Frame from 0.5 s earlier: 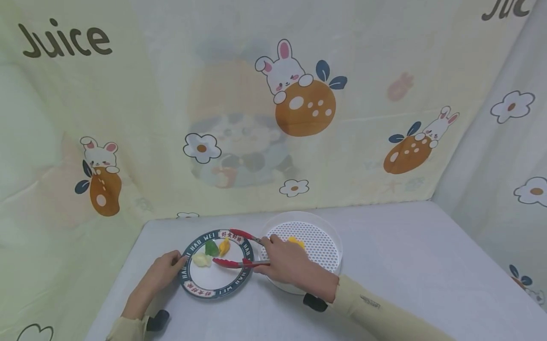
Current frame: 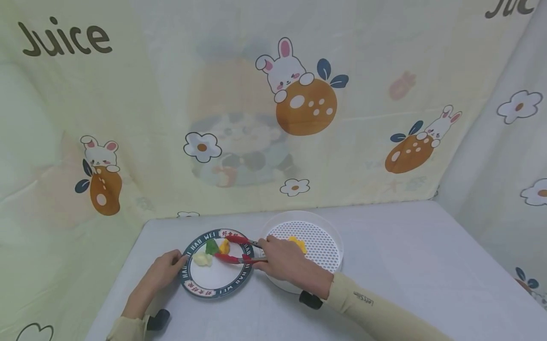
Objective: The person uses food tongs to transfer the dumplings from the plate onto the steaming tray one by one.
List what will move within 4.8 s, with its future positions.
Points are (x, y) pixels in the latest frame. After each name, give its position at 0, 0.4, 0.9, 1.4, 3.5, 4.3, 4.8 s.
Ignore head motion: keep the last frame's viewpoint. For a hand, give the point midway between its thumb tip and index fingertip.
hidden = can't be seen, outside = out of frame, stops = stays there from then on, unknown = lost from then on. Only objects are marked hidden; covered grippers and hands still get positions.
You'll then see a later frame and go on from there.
red-tipped metal tongs: (244, 251) (245, 252) (245, 249) (249, 247) (319, 237) (319, 235) (310, 228)
yellow dumpling: (225, 246) (229, 248) (230, 243) (234, 240) (305, 228) (309, 233) (309, 233)
right hand: (266, 255) (267, 258) (268, 255) (271, 252) (338, 246) (338, 244) (328, 237)

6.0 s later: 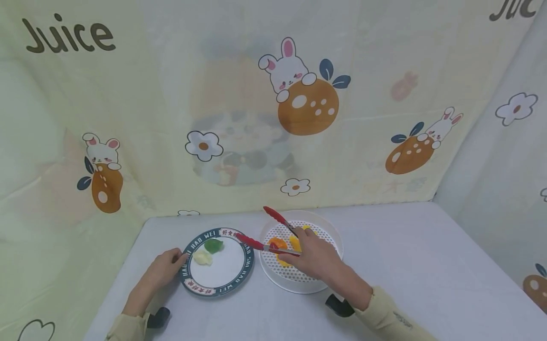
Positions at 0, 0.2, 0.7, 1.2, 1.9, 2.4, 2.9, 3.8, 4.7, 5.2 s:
red-tipped metal tongs: (275, 236) (266, 241) (252, 245) (240, 248) (236, 250) (235, 249) (238, 247) (255, 248) (285, 239) (308, 232)
green dumpling: (214, 245) (214, 245) (214, 245) (214, 245) (213, 244) (213, 244) (214, 242) (230, 241) (257, 228) (280, 223)
right hand: (296, 242) (286, 246) (272, 249) (261, 255) (255, 257) (255, 257) (259, 256) (277, 256) (304, 248) (324, 242)

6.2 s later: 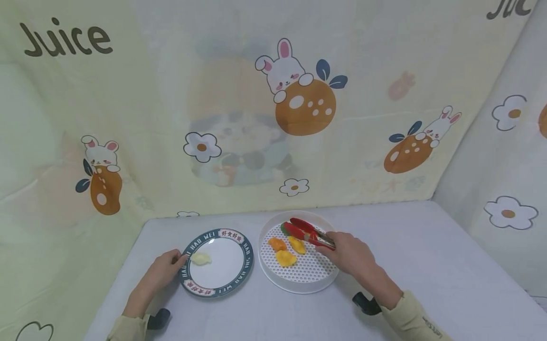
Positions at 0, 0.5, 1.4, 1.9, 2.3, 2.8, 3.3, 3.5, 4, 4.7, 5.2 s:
red-tipped metal tongs: (311, 234) (306, 230) (282, 233) (265, 240) (255, 245) (237, 258) (230, 262) (227, 263) (228, 263) (236, 258) (259, 257)
pale white dumpling: (201, 259) (201, 259) (201, 259) (201, 259) (201, 259) (201, 259) (201, 259) (201, 259) (200, 258) (209, 250) (231, 249)
right hand: (329, 243) (323, 238) (302, 242) (286, 245) (276, 249) (259, 260) (249, 266) (247, 267) (247, 268) (257, 263) (277, 263)

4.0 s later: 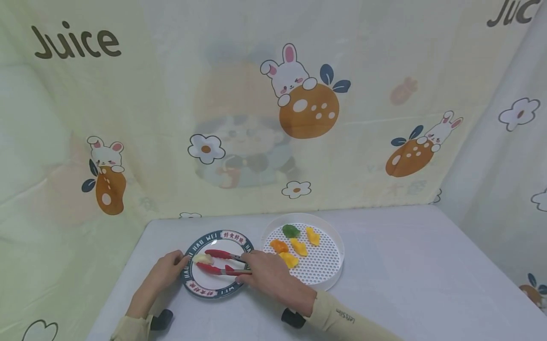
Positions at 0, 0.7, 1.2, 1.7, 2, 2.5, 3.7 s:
red-tipped metal tongs: (230, 264) (239, 259) (261, 259) (282, 253) (293, 253) (307, 258) (295, 254)
pale white dumpling: (203, 259) (211, 251) (233, 250) (251, 242) (264, 240) (268, 247) (266, 247)
right hand: (249, 269) (259, 264) (279, 264) (301, 260) (311, 260) (325, 265) (315, 262)

